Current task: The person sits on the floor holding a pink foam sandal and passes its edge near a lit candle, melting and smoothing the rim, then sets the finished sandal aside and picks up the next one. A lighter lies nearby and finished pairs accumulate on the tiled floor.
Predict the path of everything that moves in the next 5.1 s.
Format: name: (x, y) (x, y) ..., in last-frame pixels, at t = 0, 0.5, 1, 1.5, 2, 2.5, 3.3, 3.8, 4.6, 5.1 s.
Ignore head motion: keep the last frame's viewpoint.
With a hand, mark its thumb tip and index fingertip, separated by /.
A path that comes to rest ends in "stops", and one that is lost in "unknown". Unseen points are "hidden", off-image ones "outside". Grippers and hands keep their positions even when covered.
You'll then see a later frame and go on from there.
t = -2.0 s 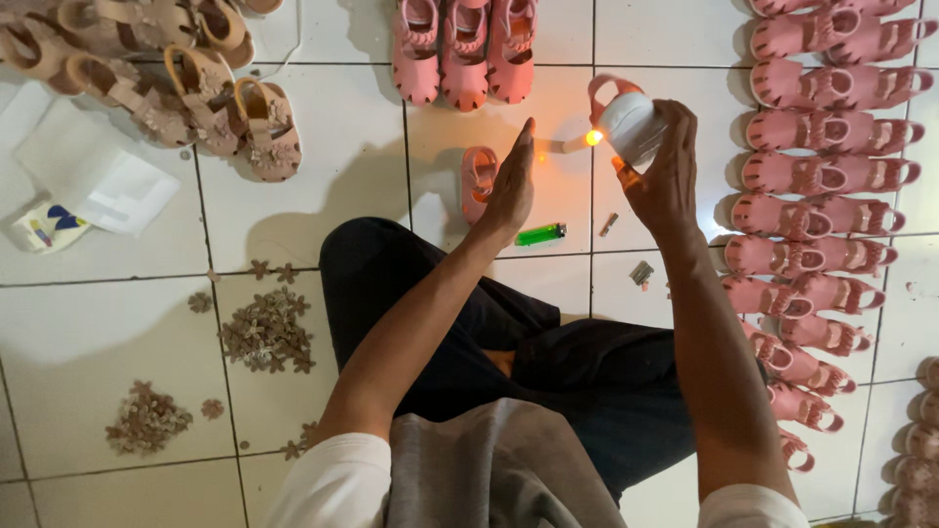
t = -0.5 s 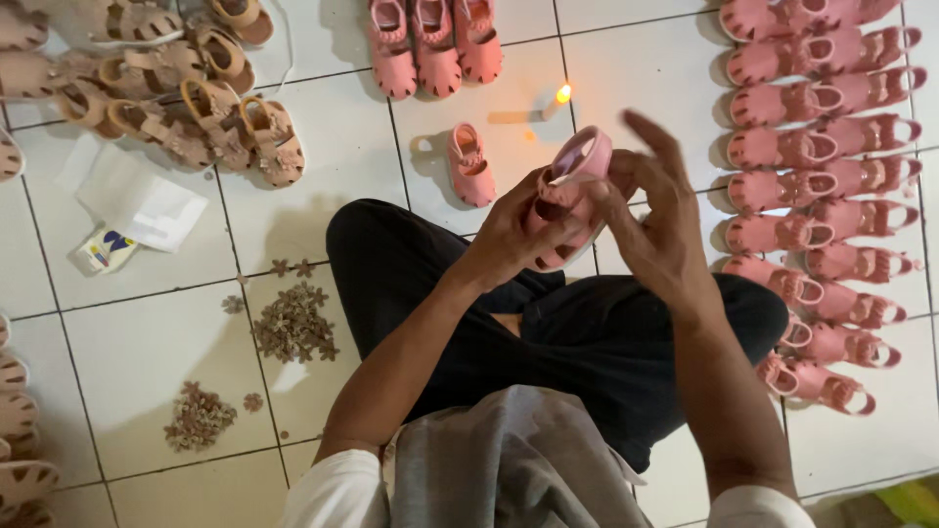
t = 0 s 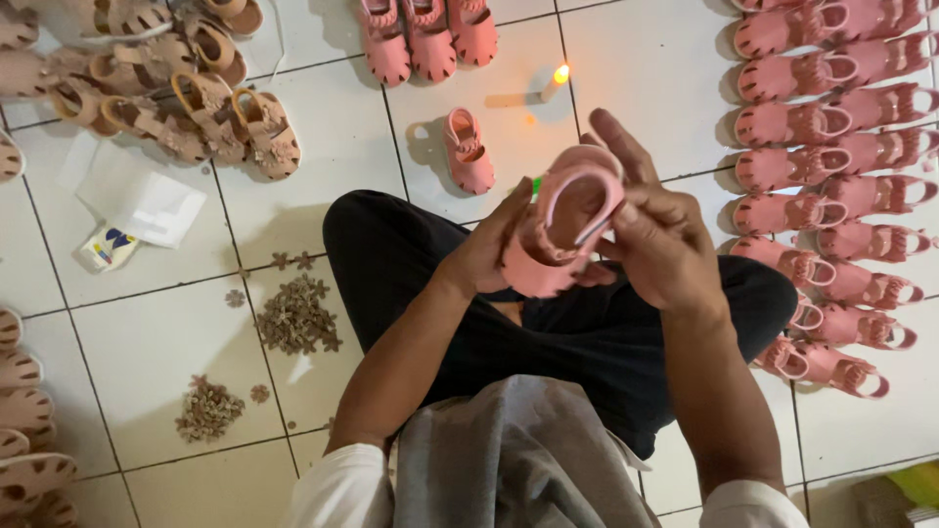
pink foam sandal: (562, 223) (603, 240) (622, 269) (624, 272) (617, 259) (545, 234) (536, 250) (536, 300) (605, 218) (647, 208)
pink foam sandal: (468, 150) (468, 150) (468, 150) (468, 150) (468, 150) (468, 150) (468, 150) (468, 150) (468, 150) (506, 139)
left hand: (522, 175)/(589, 201) (576, 284)/(584, 205) (598, 321)/(603, 225) (608, 317)/(613, 223) (604, 301)/(607, 221) (517, 203)/(574, 213) (509, 217)/(570, 235) (528, 254)/(581, 295) (513, 184)/(497, 170) (511, 163)/(476, 131)
right hand: (623, 201)/(604, 187) (645, 238)/(643, 199) (616, 272)/(644, 237) (622, 276)/(642, 244) (622, 264)/(636, 245) (671, 249)/(634, 239) (596, 246)/(620, 206) (570, 304)/(555, 271) (570, 253)/(602, 212) (619, 248)/(645, 212)

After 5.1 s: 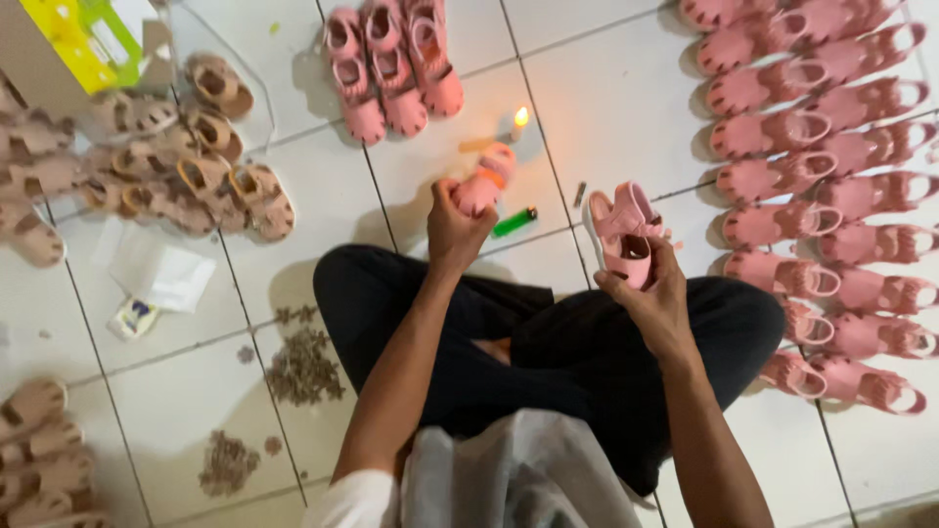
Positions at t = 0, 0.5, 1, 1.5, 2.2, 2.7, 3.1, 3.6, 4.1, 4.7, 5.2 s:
pink foam sandal: (624, 235) (545, 267) (551, 276) (526, 267) (475, 239) (336, 148) (336, 138) (327, 113) (326, 124) stops
pink foam sandal: (483, 180) (436, 202) (451, 211) (454, 204) (406, 186) (274, 64) (296, 51) (302, 46) (304, 55) (306, 65) (306, 65)
pink foam sandal: hidden hidden hidden hidden hidden hidden hidden hidden (781, 323) (765, 322) (732, 287)
pink foam sandal: hidden hidden hidden hidden hidden hidden hidden hidden (776, 371) (741, 359) (827, 302)
left hand: (491, 202)/(455, 176) (370, 172)/(430, 152) (390, 182)/(446, 163) (434, 202)/(458, 180) (457, 218)/(424, 196) (319, 105)/(297, 80) (329, 88)/(307, 57) (358, 109)/(322, 72) (478, 222)/(467, 181) (492, 278)/(491, 244) (608, 265)/(636, 271)
right hand: (600, 277)/(624, 238) (535, 315)/(565, 252) (534, 320)/(564, 257) (504, 298)/(539, 246) (461, 278)/(480, 220) (491, 290)/(485, 247) (497, 301)/(492, 260) (484, 290)/(486, 252) (803, 382)/(825, 379) (776, 341)/(783, 339) (782, 336)/(773, 328)

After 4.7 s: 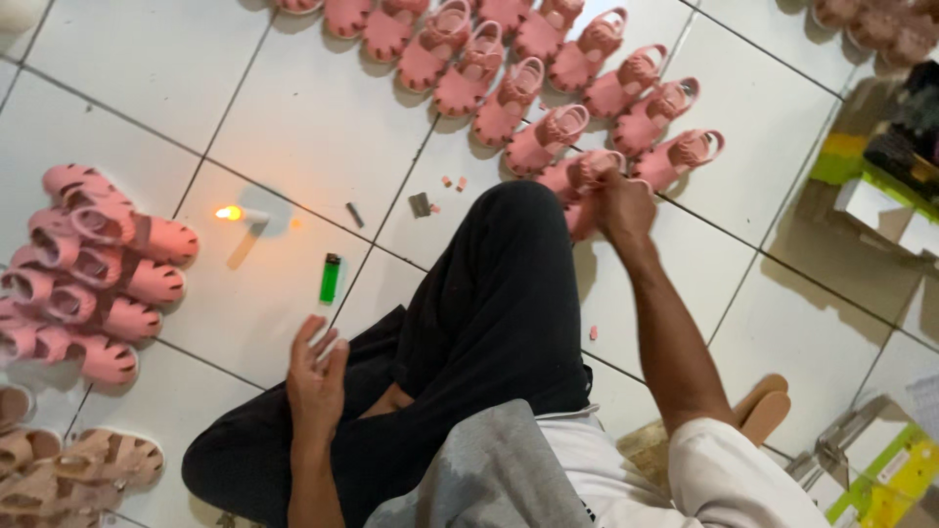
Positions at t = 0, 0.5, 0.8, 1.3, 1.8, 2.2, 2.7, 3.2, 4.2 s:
pink foam sandal: (575, 175) (433, 234) (337, 299) (309, 327) (333, 322) (350, 299) (351, 270) (298, 184) (198, 156)
pink foam sandal: (590, 214) (509, 179) (391, 260) (354, 220) stops
left hand: (342, 344)/(319, 317) (381, 272)/(419, 249) (304, 312)/(338, 277) (282, 338)/(297, 301) (308, 327)/(334, 295) (312, 320)/(337, 279) (311, 320)/(323, 282) (321, 276)/(311, 257) (263, 295)/(283, 272)
right hand: (598, 180)/(603, 172) (511, 230)/(501, 228) (397, 248)/(382, 213) (327, 295)/(331, 274) (333, 281)/(347, 279) (389, 280)/(368, 296) (390, 290)/(374, 259) (319, 192)/(315, 183) (210, 160)/(199, 116)

